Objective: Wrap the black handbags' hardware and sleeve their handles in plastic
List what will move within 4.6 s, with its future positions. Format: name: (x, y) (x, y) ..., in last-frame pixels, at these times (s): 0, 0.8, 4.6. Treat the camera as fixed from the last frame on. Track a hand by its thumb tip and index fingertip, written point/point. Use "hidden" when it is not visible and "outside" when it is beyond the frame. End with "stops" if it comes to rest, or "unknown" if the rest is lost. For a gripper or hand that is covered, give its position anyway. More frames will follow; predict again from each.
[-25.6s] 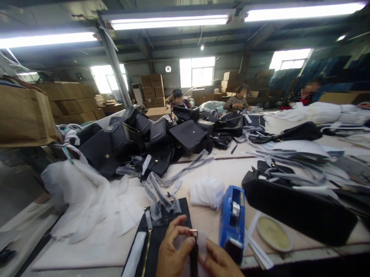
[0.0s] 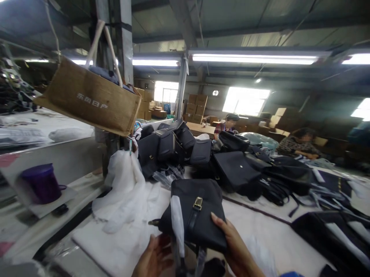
black flap handbag with gold buckle: (195, 213) (191, 209) (168, 244)
right hand: (214, 216)/(209, 213) (217, 249)/(210, 243) (204, 247)/(201, 226)

